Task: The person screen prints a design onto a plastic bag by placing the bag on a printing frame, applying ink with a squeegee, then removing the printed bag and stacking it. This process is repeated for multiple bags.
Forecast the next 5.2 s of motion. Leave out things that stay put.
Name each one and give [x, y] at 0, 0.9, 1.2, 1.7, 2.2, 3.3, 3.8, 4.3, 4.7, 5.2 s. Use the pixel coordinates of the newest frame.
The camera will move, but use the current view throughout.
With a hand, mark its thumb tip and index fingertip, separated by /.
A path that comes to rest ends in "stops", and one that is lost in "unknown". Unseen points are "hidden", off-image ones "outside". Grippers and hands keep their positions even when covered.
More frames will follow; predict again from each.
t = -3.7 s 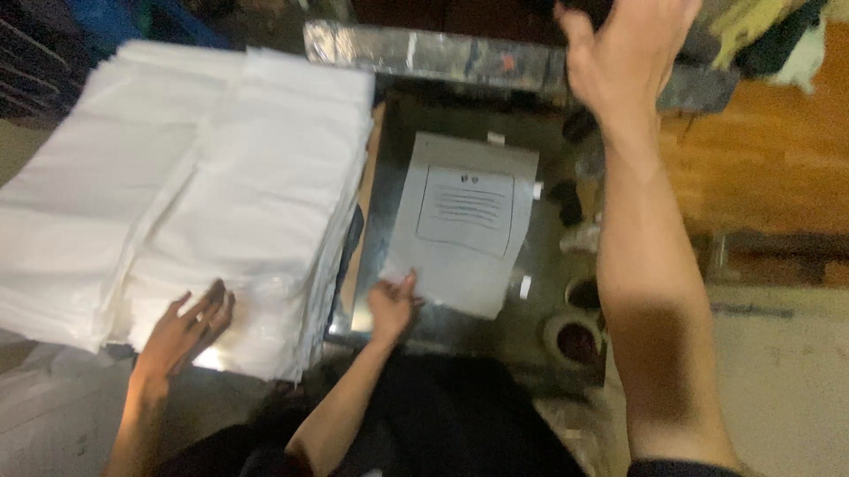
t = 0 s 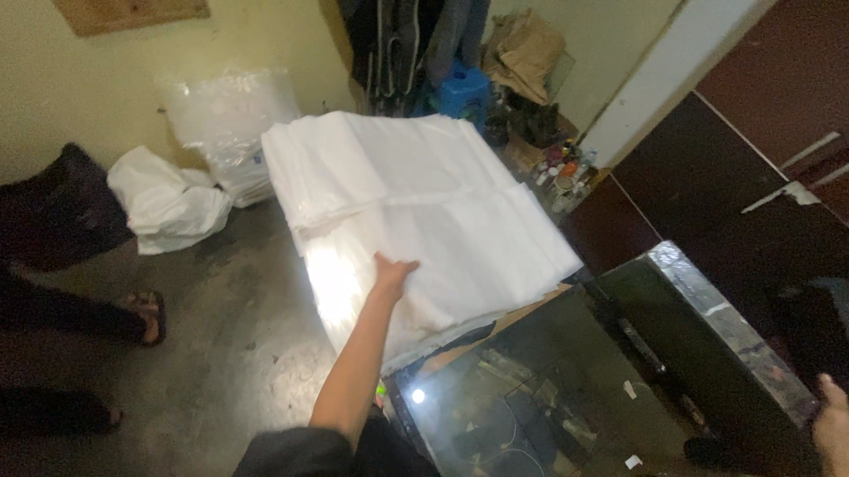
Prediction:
screen printing frame: [710, 347] hidden hidden hidden [699, 339] [704, 325] [721, 337] [737, 349] [768, 365] [783, 364]
black squeegee: [816, 318] hidden hidden hidden [798, 310] [830, 310] outside outside outside outside
bunch of white plastic bags: hidden [406, 293] [402, 290] [384, 296] [464, 332] [532, 350] [513, 358] outside [581, 428] [561, 412]
left hand: [420, 259]/[390, 249] [352, 282]/[317, 275] [348, 309]/[323, 315] [312, 313]/[304, 331] [480, 335]/[463, 307] [478, 386]/[496, 362] [448, 428]/[443, 415] [561, 387]/[567, 384] [650, 410]/[660, 414] [494, 447]/[513, 451]

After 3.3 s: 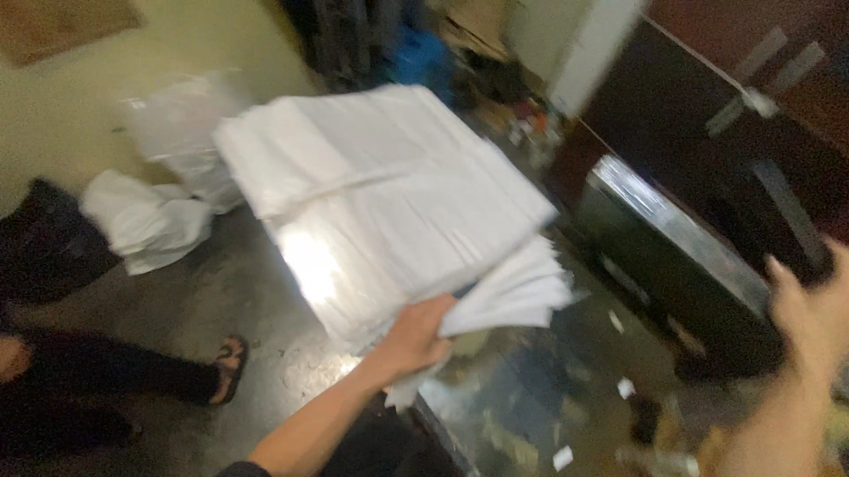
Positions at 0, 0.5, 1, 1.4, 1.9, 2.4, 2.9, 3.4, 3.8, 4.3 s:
screen printing frame: [670, 258] [686, 267] [703, 276] [724, 284] [737, 280] [724, 283] [728, 284] stops
black squeegee: [783, 225] [802, 235] [821, 246] [816, 257] [841, 265] [819, 267] [834, 282] [820, 269] [814, 278] [817, 279]
bunch of white plastic bags: [497, 298] [490, 313] [533, 406] [549, 364] [546, 361] [532, 367] [536, 369] [527, 382] stops
left hand: [450, 339]/[465, 314] [435, 386]/[430, 375] [522, 326]/[526, 321] [612, 339]/[622, 341] [485, 401]/[503, 402] [491, 440]/[488, 398] [476, 356]/[450, 330] [468, 400]/[447, 367] [510, 356]/[474, 330] [499, 352]/[467, 337]

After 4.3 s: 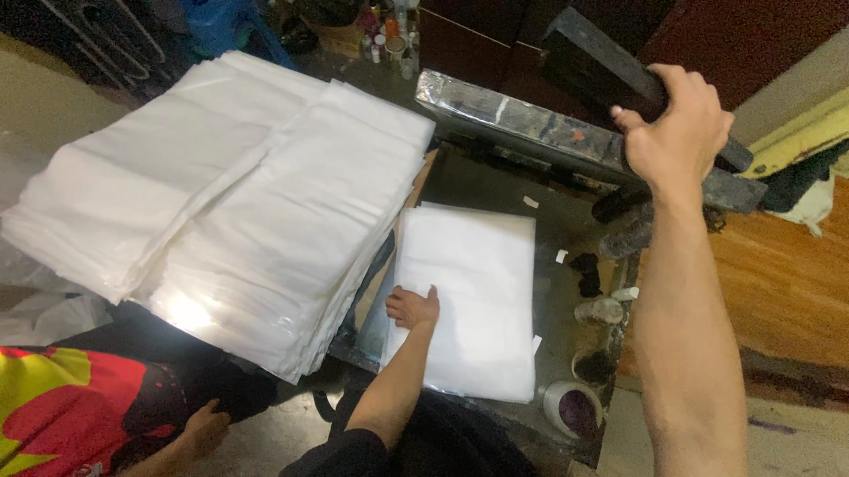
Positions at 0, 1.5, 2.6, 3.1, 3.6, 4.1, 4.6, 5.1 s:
screen printing frame: [573, 139] [559, 157] hidden hidden [557, 157] [559, 154] [559, 155] [555, 149]
black squeegee: [637, 90] [635, 90] hidden hidden [669, 146] [637, 122] stops
bunch of white plastic bags: [467, 302] [464, 289] [484, 269] [482, 276] [487, 278] [493, 283] [483, 285] [485, 279]
left hand: [432, 287]/[398, 290] [428, 283]/[405, 280] [442, 250]/[419, 224] [417, 354]/[403, 299] [442, 318]/[426, 281] [469, 227]/[444, 216] [445, 220]/[432, 226] [458, 209]/[449, 225]
right hand: [615, 110]/[648, 75] [650, 137]/[636, 122] unknown

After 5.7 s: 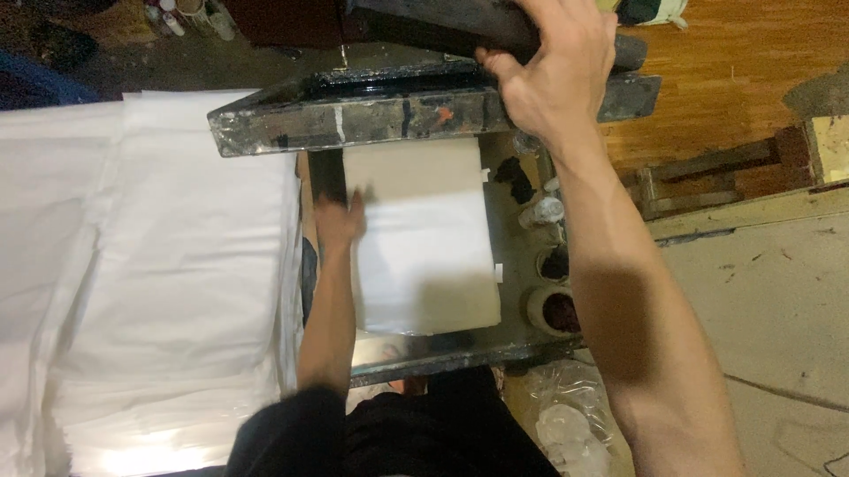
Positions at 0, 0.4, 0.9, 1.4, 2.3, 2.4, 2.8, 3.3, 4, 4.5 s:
screen printing frame: [411, 109] [410, 106] [424, 104] [409, 192] [409, 199] [406, 209] [407, 194] [409, 195] [441, 116] [436, 42]
black squeegee: [484, 27] [502, 35] [506, 32] [453, 266] [437, 262] [431, 274] [433, 267] [427, 204] [507, 37] outside
bunch of white plastic bags: [422, 233] [420, 233] [423, 234] [424, 328] stops
printed plastic bag: hidden hidden hidden hidden hidden hidden hidden hidden [428, 238] [314, 241]
left hand: [358, 190]/[322, 196] [381, 302]/[349, 291] [371, 299]/[356, 294] [368, 310]/[331, 290] [328, 304]/[328, 305] [332, 310]/[337, 306] [330, 305]/[327, 312] [325, 305]/[332, 330] [393, 321]/[386, 311] [222, 284]/[220, 277]
right hand: [484, 57]/outside [482, 52]/[517, 15] [489, 57]/[527, 21] [466, 271]/[466, 248] [431, 276]/[425, 249] [434, 292]/[430, 262] [433, 281]/[425, 258] [427, 224]/[416, 190] [503, 64]/[527, 21] outside

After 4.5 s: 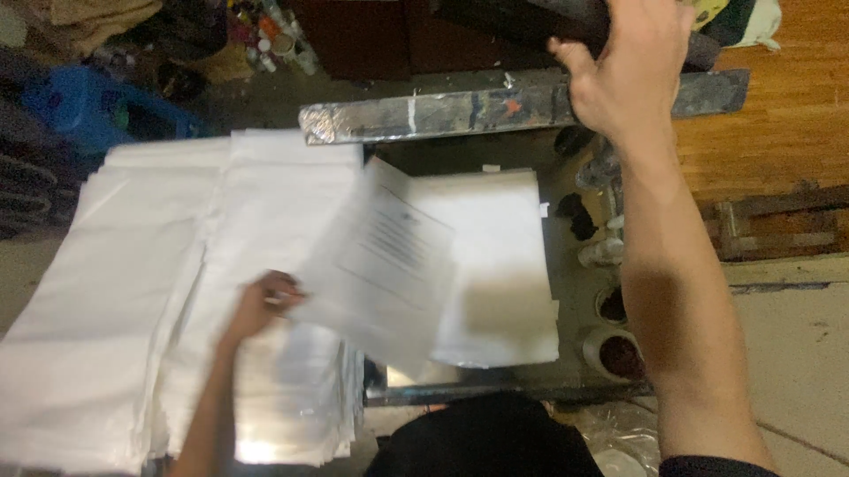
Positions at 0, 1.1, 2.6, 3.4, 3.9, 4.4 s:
screen printing frame: [504, 106] [467, 232] [495, 77] [508, 138] hidden hidden
black squeegee: [577, 24] [486, 264] outside [545, 37] hidden hidden
printed plastic bag: [378, 265] [270, 291] [270, 291] hidden hidden hidden
left hand: [299, 300]/[298, 293] [415, 353]/[383, 339] outside outside [381, 322]/[394, 309] [434, 463]/[433, 435]
right hand: [551, 46]/outside [483, 286]/[479, 259] [576, 19]/[566, 2] [535, 70]/[562, 15] unknown

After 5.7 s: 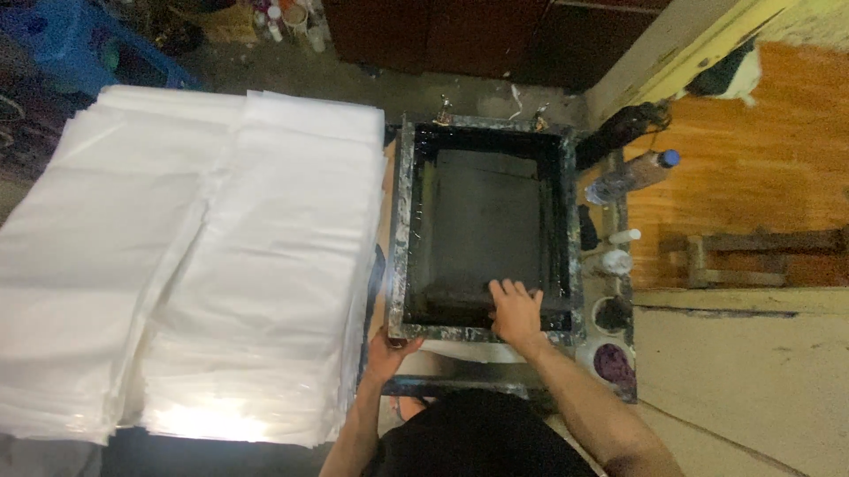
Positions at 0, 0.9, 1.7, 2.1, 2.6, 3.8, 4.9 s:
screen printing frame: [486, 231] [479, 215] [544, 198] [568, 149] [547, 189] [526, 234] [499, 267]
black squeegee: [497, 299] [498, 191] [611, 172] [636, 78] [611, 151] [529, 169] hidden
printed plastic bag: hidden hidden [490, 289] [497, 276] [265, 301] [261, 279] [261, 279]
left hand: [422, 335]/[399, 323] [420, 336]/[386, 324] [436, 343]/[428, 329] [453, 322]/[446, 325] [151, 361]/[172, 328] [408, 318]/[392, 330] [333, 351]/[320, 343]
right hand: [495, 312]/[494, 280] [495, 209]/[497, 184] [606, 197]/[625, 165] [621, 113]/[657, 74] [600, 169]/[628, 135] [543, 180]/[548, 157] [435, 341]/[437, 326]

